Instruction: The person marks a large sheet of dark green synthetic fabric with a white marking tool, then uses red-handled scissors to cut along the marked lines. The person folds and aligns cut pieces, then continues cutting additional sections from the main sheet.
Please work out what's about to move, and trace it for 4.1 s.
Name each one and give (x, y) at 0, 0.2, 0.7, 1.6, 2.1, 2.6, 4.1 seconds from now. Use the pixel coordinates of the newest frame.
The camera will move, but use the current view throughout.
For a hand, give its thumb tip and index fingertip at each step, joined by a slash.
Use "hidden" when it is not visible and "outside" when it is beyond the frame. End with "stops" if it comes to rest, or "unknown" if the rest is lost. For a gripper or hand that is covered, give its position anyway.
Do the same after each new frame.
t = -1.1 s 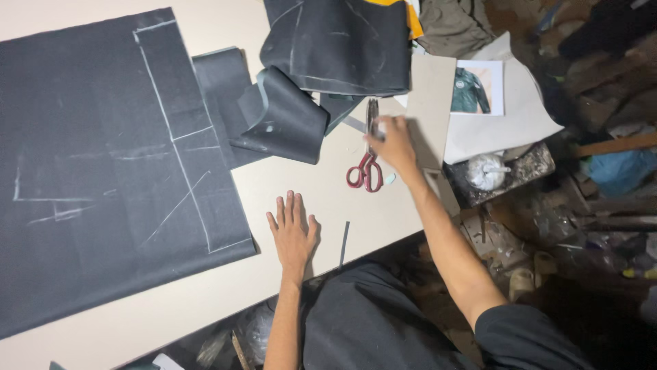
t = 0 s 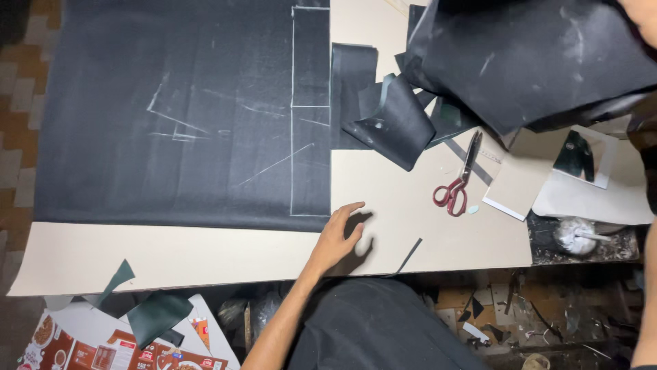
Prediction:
chalk-outlined dark fabric sleeve piece: (524, 64) (456, 102) (278, 111) (254, 148) (264, 141) (252, 98) (284, 104)
dark fabric panel with curved cutout: (395, 123) (395, 123) (395, 123) (395, 123) (395, 123) (395, 123) (521, 136)
left hand: (361, 228)/(361, 205) (327, 228)/(321, 199) (267, 193)/(259, 160) (267, 198)/(264, 199) (268, 194)/(265, 194) (266, 191)/(264, 192) (273, 195)/(270, 197)
right hand: (529, 13)/outside (475, 42)/(464, 30) (312, 81)/(308, 63) (268, 117)/(267, 99) (276, 184)/(278, 176) outside (496, 122)/(508, 117)

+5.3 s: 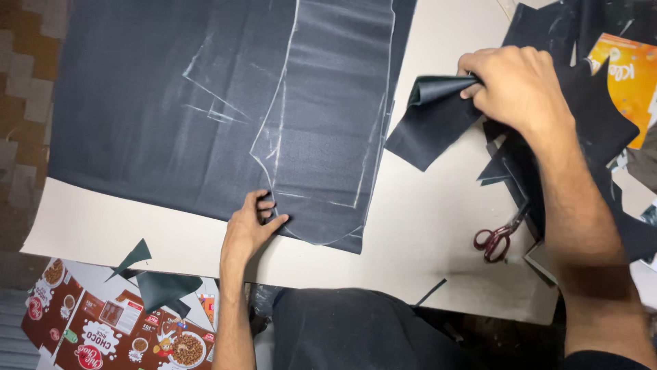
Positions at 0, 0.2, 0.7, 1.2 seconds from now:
folded rectangular dark fabric strip: (431, 118) (401, 175) (330, 216) (290, 193)
left hand: (294, 218)/(273, 191) (339, 234)/(320, 172) (272, 224)/(262, 196) (257, 187)/(225, 161)
right hand: (465, 89)/(468, 80) (436, 163)/(427, 151) (395, 224)/(401, 212) (351, 223)/(370, 225)

